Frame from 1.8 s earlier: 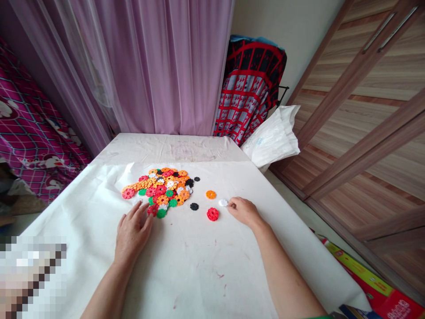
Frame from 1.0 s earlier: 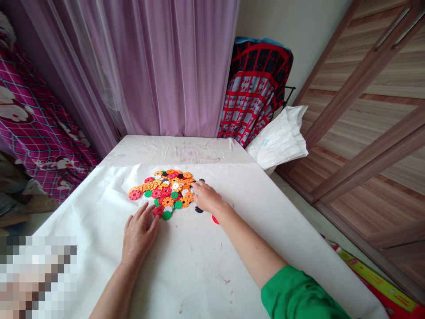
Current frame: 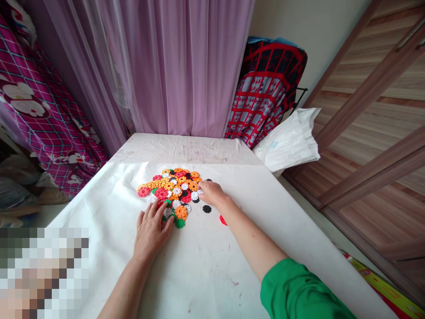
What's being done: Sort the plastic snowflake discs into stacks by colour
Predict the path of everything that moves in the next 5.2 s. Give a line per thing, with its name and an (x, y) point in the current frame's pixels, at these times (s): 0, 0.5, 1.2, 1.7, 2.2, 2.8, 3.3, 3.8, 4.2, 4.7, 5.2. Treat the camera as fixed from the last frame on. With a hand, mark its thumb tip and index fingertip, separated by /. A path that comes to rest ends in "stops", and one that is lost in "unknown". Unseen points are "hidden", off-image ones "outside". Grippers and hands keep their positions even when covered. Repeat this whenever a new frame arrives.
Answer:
white snowflake disc: (201, 191) (243, 202) (237, 205) hidden hidden (235, 206) hidden hidden hidden hidden hidden
white snowflake disc: hidden (202, 192) (202, 192) (202, 192) (207, 192) (246, 203) (237, 205) (235, 206) hidden hidden hidden
black snowflake disc: hidden hidden hidden hidden hidden (210, 196) (210, 196) (210, 196) (210, 196) (207, 206) (207, 209)
right hand: (201, 195)/(197, 191) (243, 204)/(241, 199) (240, 206)/(238, 204) (206, 197)/(204, 193) (207, 195)/(205, 189) (244, 205)/(243, 202) (238, 208)/(237, 205) (233, 198)/(229, 197) (212, 199)/(208, 196) (209, 210)/(206, 203) (198, 198)/(197, 196)

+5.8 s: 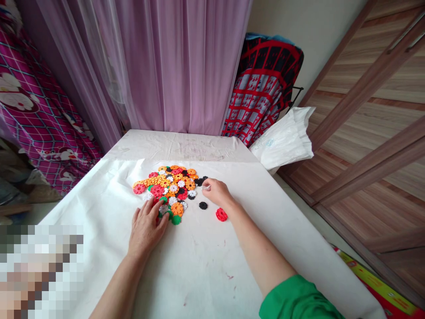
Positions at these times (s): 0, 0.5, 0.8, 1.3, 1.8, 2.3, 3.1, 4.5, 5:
white snowflake disc: (207, 188) (238, 199) (234, 202) (232, 203) (232, 203) (232, 203) hidden hidden hidden
white snowflake disc: (192, 193) (192, 193) (192, 193) (192, 193) (192, 193) (192, 192) (234, 201) (231, 200) (230, 201)
right hand: (205, 191)/(202, 188) (237, 205)/(235, 195) (235, 205)/(233, 196) (242, 209)/(238, 208) (213, 196)/(207, 195) (194, 196)/(191, 191) (234, 203)/(233, 198) (232, 200)/(230, 193) (186, 209)/(180, 203)

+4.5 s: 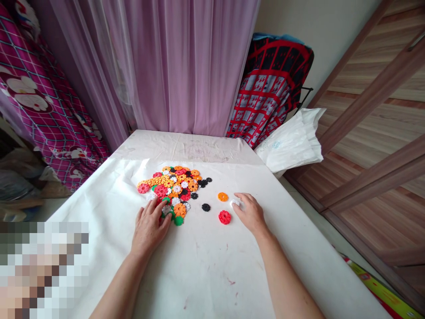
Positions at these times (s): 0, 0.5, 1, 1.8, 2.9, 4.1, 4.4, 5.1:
white snowflake disc: (187, 206) (187, 206) (186, 205) (239, 200) (234, 202) stops
left hand: (167, 213)/(166, 202) (174, 218)/(171, 202) (175, 217)/(173, 204) (174, 216)/(172, 204) (175, 215)/(170, 199) (193, 200)/(180, 181) (170, 195)/(165, 184) (152, 199)/(151, 189)
right hand: (235, 203)/(233, 195) (188, 210)/(183, 204) (185, 208)/(182, 207) (244, 200)/(244, 200) (208, 214)/(204, 213) (225, 195)/(223, 188) (224, 199)/(221, 194) (190, 203)/(187, 196)

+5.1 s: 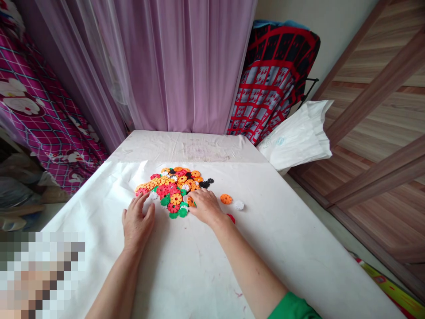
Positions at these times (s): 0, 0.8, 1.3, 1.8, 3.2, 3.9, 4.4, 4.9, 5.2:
orange snowflake disc: (192, 201) (228, 194) (226, 196) (223, 194) hidden hidden hidden hidden (224, 197)
green snowflake disc: (203, 205) (203, 205) (203, 205) (203, 205) (203, 205) (206, 202) (208, 200) stops
black snowflake disc: hidden (196, 198) (196, 198) (196, 198) (209, 208) stops
right hand: (191, 207)/(188, 199) (226, 200)/(225, 192) (226, 201)/(222, 193) (219, 196)/(217, 193) (211, 211)/(207, 209) (214, 199)/(208, 201) (215, 202)/(204, 202) (216, 209)/(205, 208) (212, 216)/(206, 210)

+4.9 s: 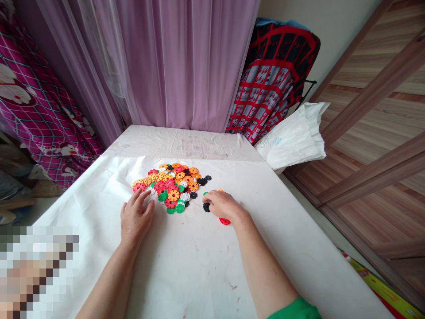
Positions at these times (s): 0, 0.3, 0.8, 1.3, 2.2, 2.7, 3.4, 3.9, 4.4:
black snowflake disc: (193, 195) (193, 195) (194, 195) (200, 192) (207, 208) (207, 207) hidden hidden (207, 208)
white snowflake disc: hidden hidden (185, 196) (185, 196) (185, 196) (185, 196) (184, 197) (184, 194) (243, 192)
right hand: (213, 205)/(203, 204) (209, 212)/(203, 206) (195, 199)/(198, 195) (200, 196)/(198, 190) (210, 211)/(204, 204) (209, 212)/(203, 207) (186, 201)/(182, 197) (184, 197)/(182, 199) (242, 189)/(243, 191)

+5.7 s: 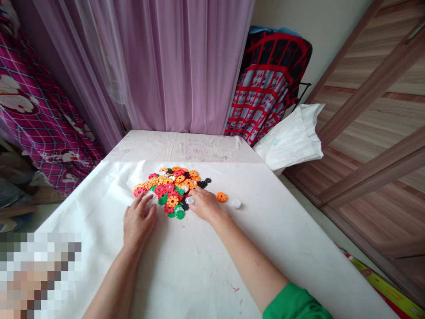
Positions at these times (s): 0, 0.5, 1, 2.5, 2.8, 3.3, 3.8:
white snowflake disc: (190, 200) (226, 192) (236, 202) hidden (234, 205) hidden hidden
white snowflake disc: hidden (189, 201) (189, 201) (216, 190) (242, 197) (235, 203) (233, 202)
right hand: (192, 203)/(189, 198) (221, 195)/(221, 190) (236, 205)/(235, 198) (214, 195)/(212, 189) (240, 201)/(239, 196) (238, 201)/(237, 196) (251, 203)/(248, 202)

